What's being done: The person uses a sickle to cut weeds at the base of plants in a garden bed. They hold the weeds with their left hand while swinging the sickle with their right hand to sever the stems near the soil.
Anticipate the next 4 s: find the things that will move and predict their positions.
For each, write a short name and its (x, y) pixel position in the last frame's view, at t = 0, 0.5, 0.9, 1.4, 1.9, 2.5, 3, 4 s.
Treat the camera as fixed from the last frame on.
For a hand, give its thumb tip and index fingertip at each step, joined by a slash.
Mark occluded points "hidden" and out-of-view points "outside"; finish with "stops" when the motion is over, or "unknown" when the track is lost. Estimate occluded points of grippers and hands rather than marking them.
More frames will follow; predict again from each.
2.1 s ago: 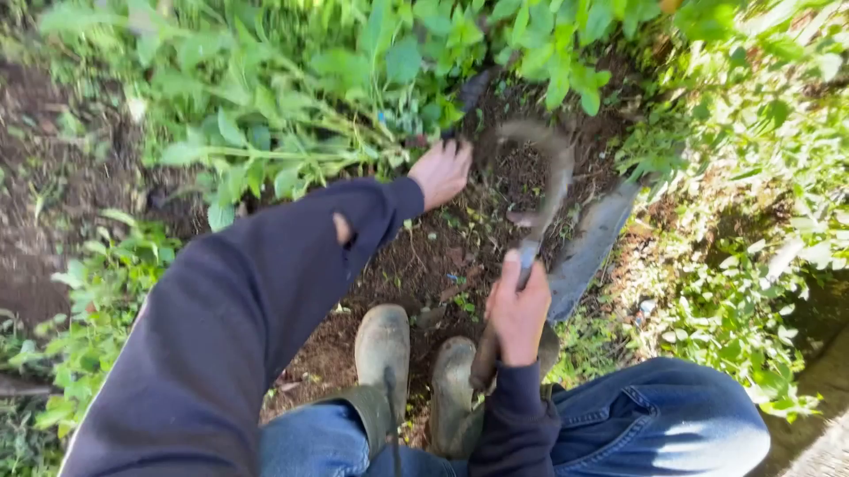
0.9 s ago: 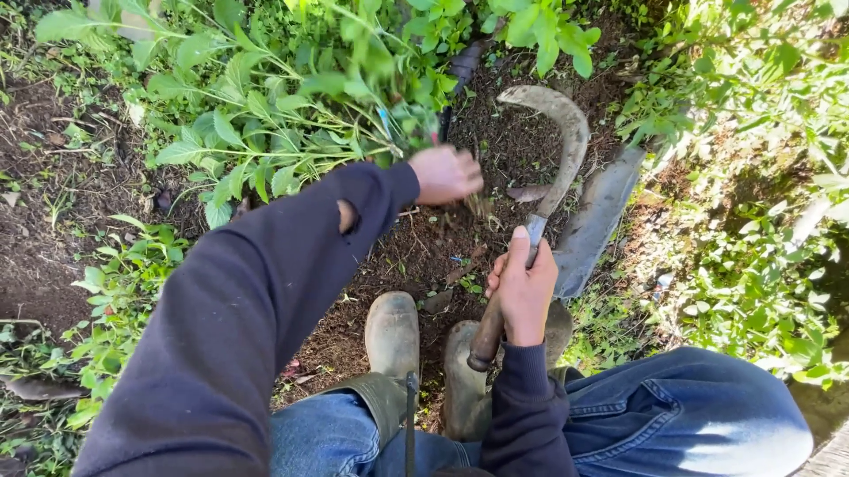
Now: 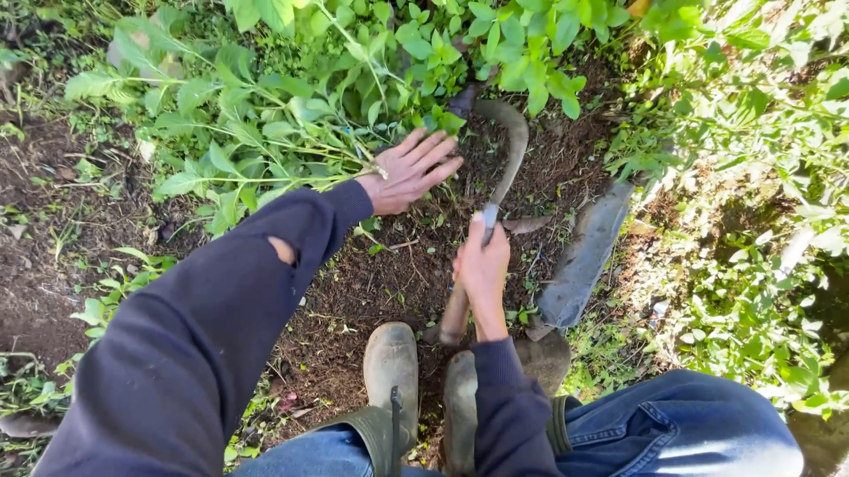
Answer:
sickle with wooden handle: (492, 209) (526, 237) (519, 218) (485, 207) (489, 205) (509, 224) (513, 231) (470, 193)
black plastic scrap: (460, 106) (460, 106) (442, 122) (437, 129) (432, 141) (423, 162) (440, 160) (440, 160)
left hand: (411, 194)/(460, 159) (427, 165)/(443, 135) (414, 158)/(421, 147) (416, 155)/(423, 142) (426, 141)/(433, 128) (421, 188)/(425, 183) (443, 188)/(470, 173) (394, 173)/(418, 154)
right hand: (478, 217)/(466, 232) (503, 252)/(498, 262) (497, 238)/(489, 237) (469, 223)/(473, 241) (471, 223)/(478, 239) (493, 240)/(484, 256) (498, 248)/(485, 260) (453, 212)/(456, 221)

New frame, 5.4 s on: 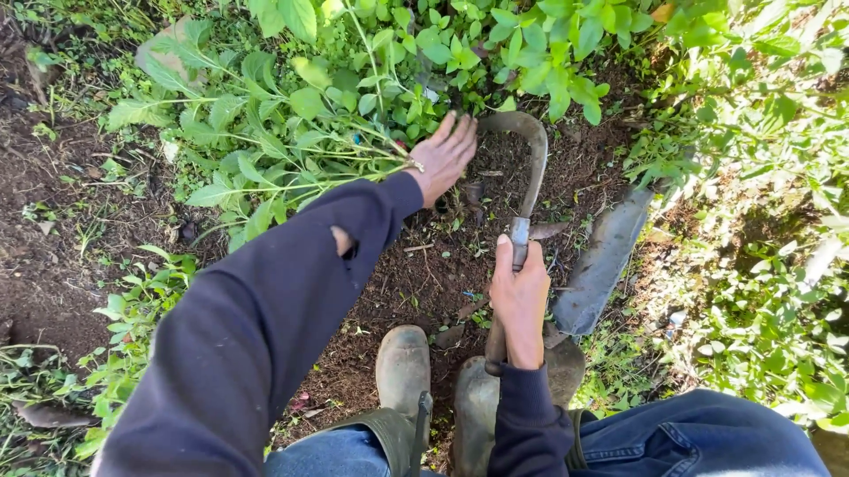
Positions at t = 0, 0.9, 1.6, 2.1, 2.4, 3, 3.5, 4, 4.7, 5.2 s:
sickle with wooden handle: (523, 220) (504, 216) (517, 213) (480, 218) (490, 213) (511, 216) (471, 225) (498, 227) (488, 231) (465, 254)
bunch of long leafy weed stalks: (265, 139) (259, 139) (255, 147) (255, 144) (252, 142) (261, 150) (251, 146) (252, 161) stops
left hand: (448, 176)/(472, 140) (433, 144)/(433, 139) (425, 146)/(427, 140) (424, 154)/(425, 148) (423, 156)/(424, 147) (410, 185)/(415, 173) (416, 168)/(416, 160) (397, 218)/(406, 205) (408, 210)/(427, 180) (394, 217)/(420, 183)
right hand: (505, 239)/(508, 260) (482, 230)/(481, 249) (495, 225)/(490, 244) (462, 240)/(462, 252) (471, 229)/(468, 244) (486, 237)/(488, 254) (455, 250)/(459, 266) (480, 249)/(477, 264) (471, 252)/(467, 268) (452, 275)/(452, 296)

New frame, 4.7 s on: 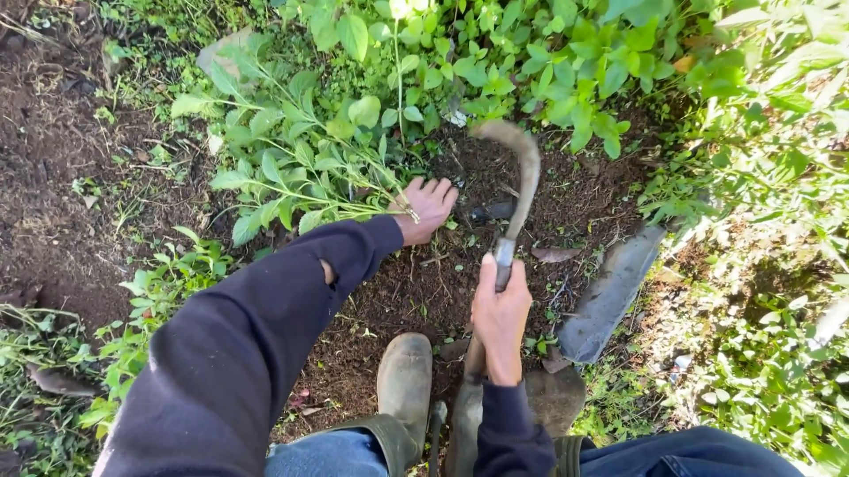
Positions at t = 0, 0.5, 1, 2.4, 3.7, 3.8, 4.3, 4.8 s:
sickle with wooden handle: (508, 241) (484, 261) (529, 248) (504, 251) (469, 257) (455, 282) (394, 308) (296, 350)
bunch of long leafy weed stalks: (292, 152) (291, 151) (296, 146) (283, 155) (297, 194) (288, 207) (248, 256) (114, 323)
left hand: (428, 220)/(450, 193) (416, 224)/(445, 193) (443, 202)/(451, 192) (406, 215)/(412, 211) (377, 256)/(380, 246) (356, 278)/(361, 268) (332, 316)/(275, 308) (238, 339)/(160, 357)
right hand: (490, 260)/(484, 275) (469, 279)/(467, 300) (511, 269)/(502, 284) (484, 272)/(480, 287) (460, 283)/(467, 299) (450, 308)/(461, 323) (400, 338)/(412, 342) (320, 384)/(317, 372)

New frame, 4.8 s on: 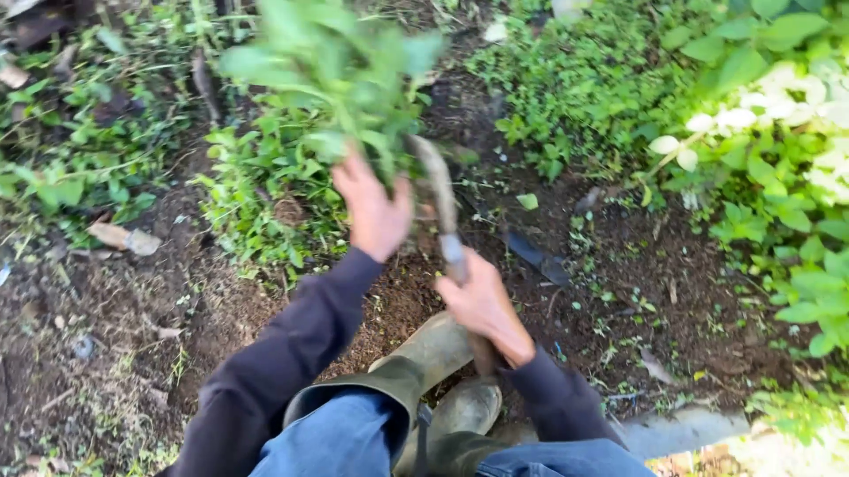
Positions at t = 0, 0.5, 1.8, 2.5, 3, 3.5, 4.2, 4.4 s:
sickle with wooden handle: (450, 238) (482, 245) (648, 296) (697, 348) (721, 381) (708, 373) (598, 279) (536, 245)
left hand: (401, 184)/(351, 139) (391, 181)/(358, 131) (459, 304)/(504, 264) (609, 292)/(630, 225) (629, 333)/(650, 317) (634, 302)/(649, 268) (541, 193)/(563, 175) (490, 162)/(494, 137)
right hand: (445, 281)/(445, 270) (461, 276)/(467, 273) (609, 310)/(615, 316) (656, 356)/(659, 361) (674, 384)/(676, 391) (666, 384)/(669, 390) (575, 308)/(580, 307) (525, 282)/(528, 278)

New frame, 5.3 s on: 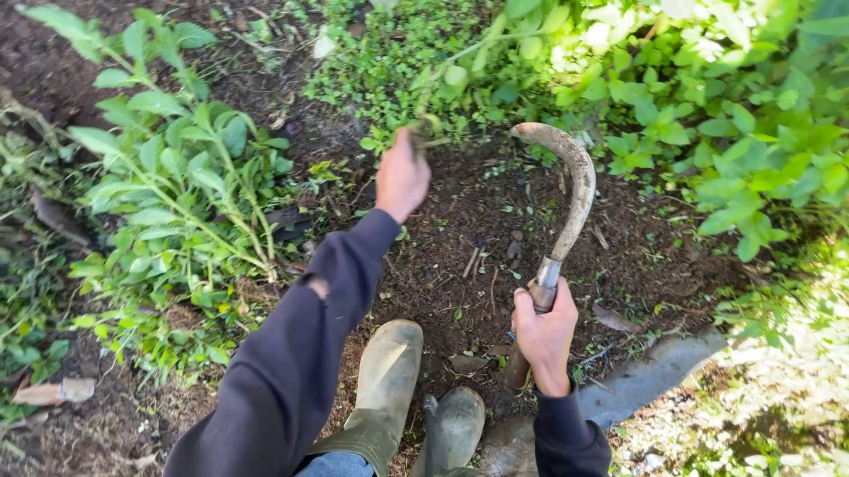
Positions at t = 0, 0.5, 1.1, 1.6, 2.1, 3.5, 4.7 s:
sickle with wooden handle: (552, 261) (470, 231) (482, 218) (463, 234) (444, 215) (497, 248) (664, 223)
single weed stalk with root: (451, 64) (235, 109) (247, 102) stops
left hand: (423, 156)/(424, 139) (345, 186)/(274, 142) (393, 158)/(391, 152) (378, 169)/(384, 159) (370, 176)/(370, 172) (422, 191)/(414, 174) (558, 161)/(573, 154)
right hand: (519, 293)/(526, 290) (452, 262)/(463, 265) (470, 247)/(483, 222) (459, 265)/(463, 243) (442, 244)/(446, 218) (486, 283)/(498, 254) (643, 243)/(654, 234)

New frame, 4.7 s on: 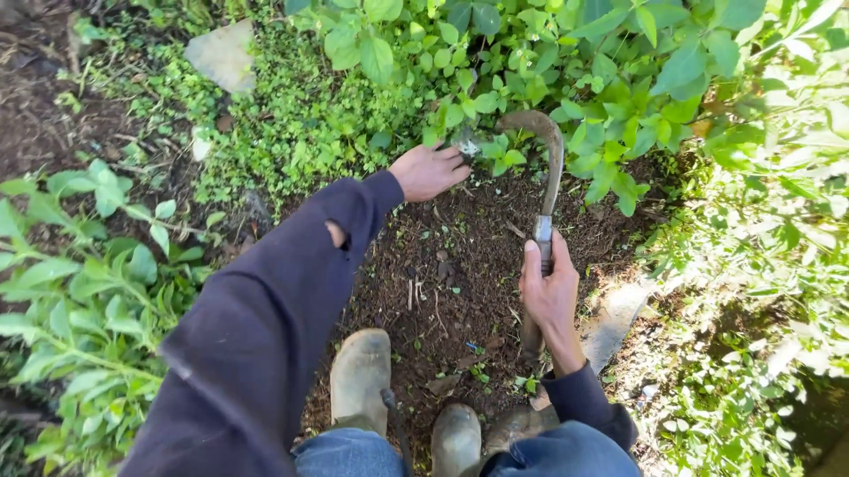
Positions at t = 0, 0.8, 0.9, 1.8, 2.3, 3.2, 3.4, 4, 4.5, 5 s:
sickle with wooden handle: (544, 219) (545, 236) (549, 234) (521, 224) (498, 215) (482, 204) (474, 221) (480, 202) (454, 220) (465, 204)
left hand: (451, 179)/(462, 168) (437, 160)/(460, 149) (437, 166)/(473, 156) (423, 154)/(426, 142) (407, 155)/(408, 148) (368, 179)/(370, 175) (379, 183)/(382, 179) (390, 172)/(398, 168) (352, 213)/(359, 182) (386, 210)/(387, 157)
right hand: (531, 244)/(542, 228) (531, 264)/(539, 251) (536, 265)/(544, 249) (512, 246)/(509, 238) (492, 240)/(492, 234) (472, 227)/(470, 225) (467, 246)/(466, 246) (470, 229)/(469, 224) (450, 246)/(449, 245) (456, 231)/(457, 234)

